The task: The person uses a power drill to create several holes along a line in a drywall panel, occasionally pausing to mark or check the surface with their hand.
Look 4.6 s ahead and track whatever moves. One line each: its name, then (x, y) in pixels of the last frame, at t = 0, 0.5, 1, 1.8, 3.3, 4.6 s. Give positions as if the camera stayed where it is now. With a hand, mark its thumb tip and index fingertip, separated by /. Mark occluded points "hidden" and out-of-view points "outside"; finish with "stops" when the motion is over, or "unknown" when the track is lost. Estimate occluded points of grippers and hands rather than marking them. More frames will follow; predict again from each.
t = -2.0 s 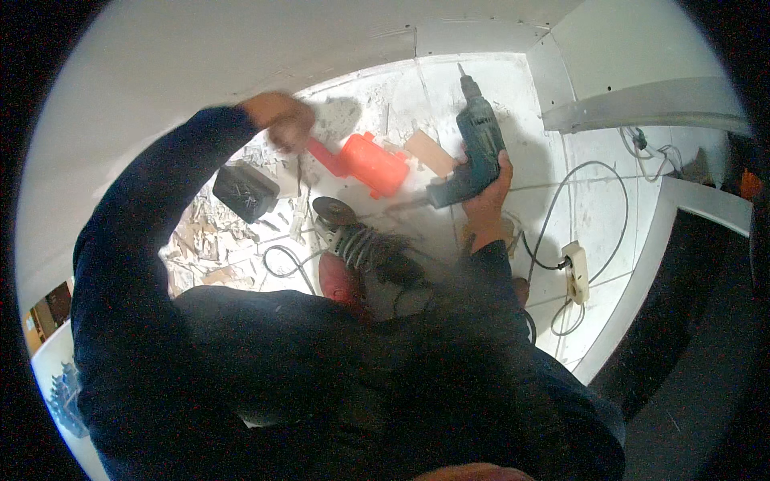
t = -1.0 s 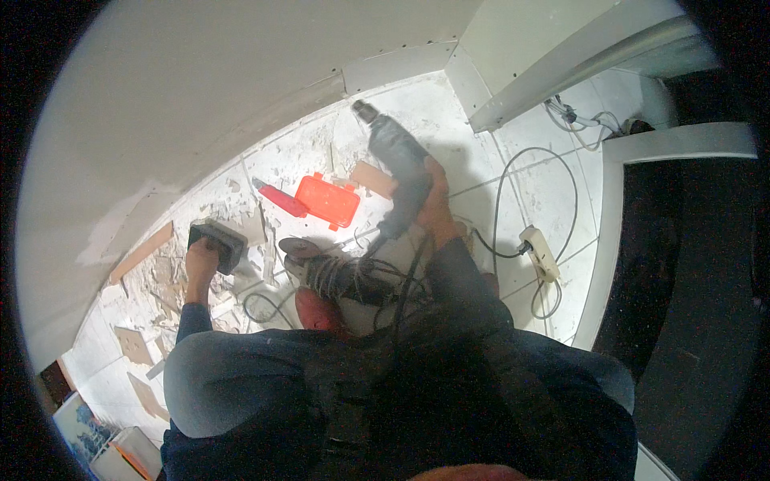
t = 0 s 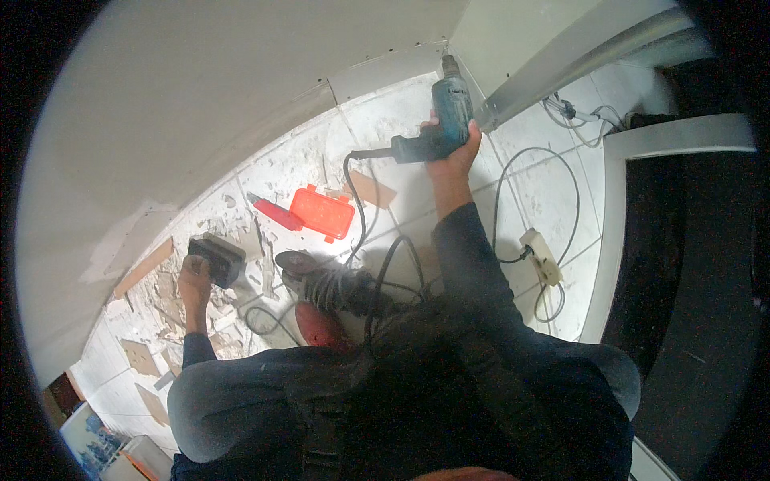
teal corded power drill: (450, 115) (452, 111) (452, 125) (440, 167) (436, 150) (465, 170)
left hand: (206, 265)/(203, 262) (202, 254)/(200, 250) (245, 163)/(242, 172) (371, 117)/(379, 121) (208, 255)/(206, 255) (376, 120)/(374, 124)
right hand: (475, 122)/(447, 106) (478, 114)/(453, 104) (478, 136)/(450, 120) (467, 173)/(443, 162) (461, 157)/(441, 145) (490, 178)/(466, 178)

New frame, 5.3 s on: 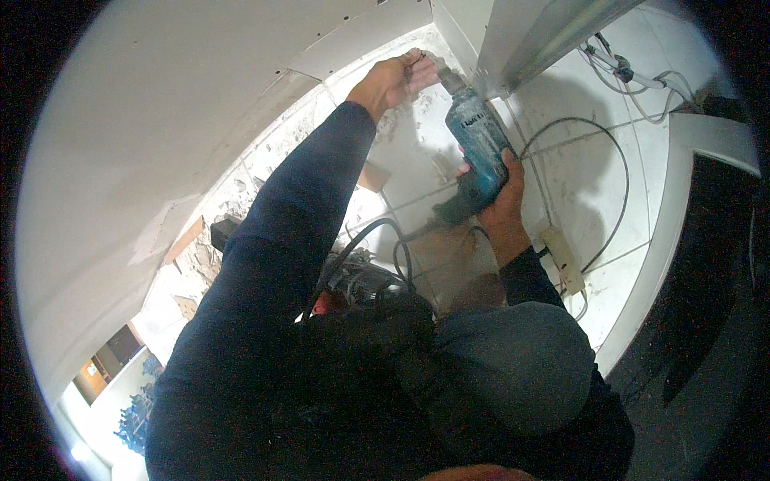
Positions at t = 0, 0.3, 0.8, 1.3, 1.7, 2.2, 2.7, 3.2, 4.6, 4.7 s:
teal corded power drill: (478, 138) (474, 132) (458, 119) (455, 108) (458, 110) (454, 105) (458, 104) (455, 104) (450, 97) (451, 97)
left hand: (414, 51)/(424, 57) (415, 50)/(422, 54) (421, 46)/(427, 49) (421, 50)/(431, 47) (421, 46)/(434, 49) (423, 42)/(432, 46) (428, 43)/(436, 46) (319, 142)/(326, 133) unknown
right hand: (509, 150)/(480, 137) (503, 145)/(474, 135) (487, 129)/(457, 127) (476, 115)/(449, 110) (480, 118)/(453, 113) (481, 112)/(453, 105) (484, 114)/(458, 108) (481, 109)/(457, 107) (470, 99)/(456, 99) (470, 100)/(457, 99)

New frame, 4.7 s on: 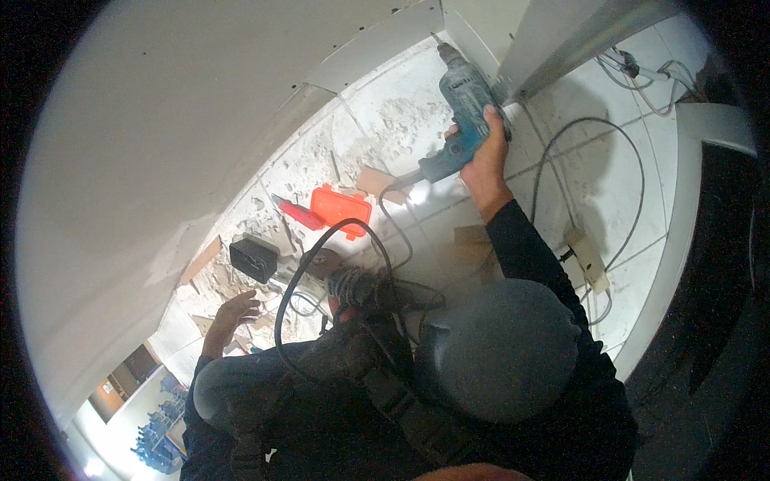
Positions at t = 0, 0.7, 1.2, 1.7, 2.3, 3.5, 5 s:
teal corded power drill: (468, 105) (466, 101) (467, 100) (474, 115) (525, 178) (513, 191) (501, 184)
left hand: (247, 299)/(254, 293) (248, 300)/(256, 291) (250, 298)/(258, 291) (274, 197)/(272, 191) (433, 39)/(415, 51) (331, 70)/(338, 87) (248, 248)/(250, 245)
right hand: (489, 106)/(474, 106) (487, 102)/(471, 102) (491, 100)/(473, 99) (501, 117)/(478, 114) (559, 192)/(530, 186) (546, 209)/(516, 197) (541, 199)/(519, 196)

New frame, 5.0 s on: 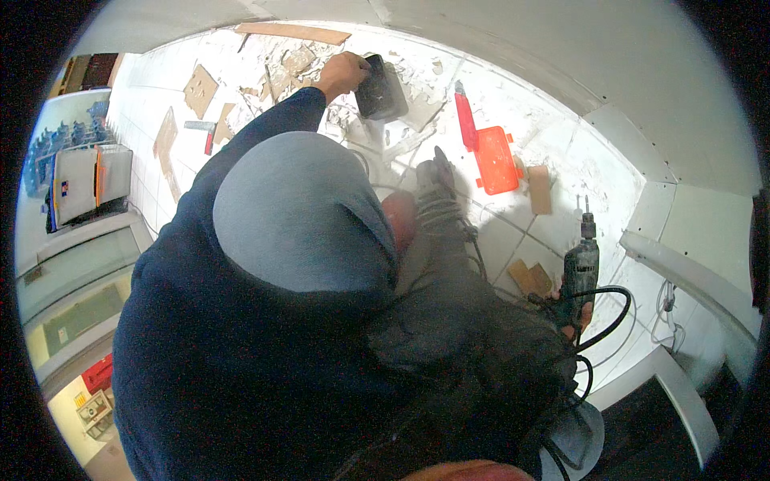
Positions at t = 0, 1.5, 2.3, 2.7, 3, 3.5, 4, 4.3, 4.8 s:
teal corded power drill: (580, 274) (567, 272) (580, 273) (575, 276) (579, 270) (579, 266) (585, 258) (618, 240) (586, 199)
left hand: (365, 74)/(366, 73) (365, 57)/(356, 61) (590, 163)/(597, 167) (586, 166)/(585, 171) (591, 160)/(589, 163) (602, 172)/(592, 178) (600, 169)/(585, 166) (610, 133)/(610, 145) (601, 122)/(608, 127)
right hand: (592, 306)/(579, 290) (580, 295)/(568, 278) (587, 300)/(576, 278) (586, 304)/(574, 282) (588, 300)/(579, 275) (588, 299)/(578, 274) (597, 290)/(583, 266) (631, 266)/(612, 251) (593, 218)/(582, 206)

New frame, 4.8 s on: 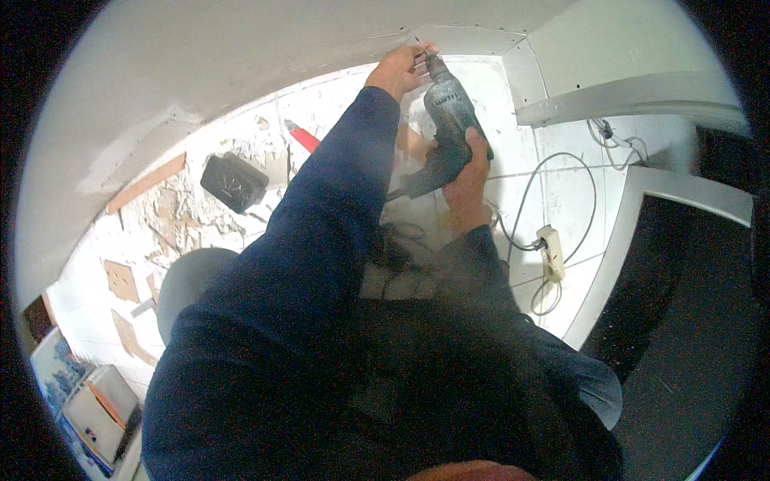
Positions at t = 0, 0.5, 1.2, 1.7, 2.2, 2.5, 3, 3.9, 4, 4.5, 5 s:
teal corded power drill: (451, 120) (442, 122) (439, 116) (440, 118) (435, 114) (438, 113) (437, 113) stops
left hand: (418, 45)/(428, 43) (422, 46)/(432, 48) (417, 41)/(428, 42) (420, 41)/(430, 43) (417, 40)/(431, 40) (417, 46)/(429, 50) (421, 48)/(433, 51) (428, 56)/(438, 66) stops
right hand: (469, 131)/(454, 128) (461, 138)/(444, 129) (460, 131)/(440, 121) (459, 133)/(439, 122) (457, 130)/(441, 121) (455, 127)/(439, 121) (457, 126)/(438, 118) (456, 125)/(435, 118) (455, 124)/(434, 116) (456, 123)/(436, 115) (457, 121)/(440, 116)

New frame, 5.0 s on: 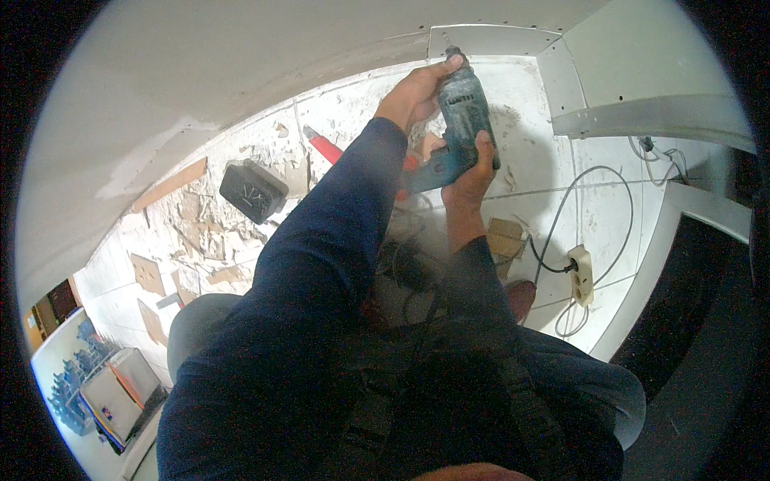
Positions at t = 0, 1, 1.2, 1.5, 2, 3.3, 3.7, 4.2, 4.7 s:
left hand: (458, 60)/(466, 69) (458, 58)/(468, 67) (459, 58)/(470, 68) (460, 55)/(464, 66) (461, 51)/(466, 63) (464, 56)/(461, 68) (467, 63)/(446, 76) (457, 51)/(462, 74) (446, 43)/(455, 67)
right hand: (486, 134)/(469, 127) (484, 132)/(469, 126) (485, 133)/(469, 126) (488, 131)/(475, 127) (483, 131)/(472, 126) (492, 131)/(471, 124) (490, 133)/(470, 128) (488, 131)/(466, 123) (481, 127)/(457, 117)

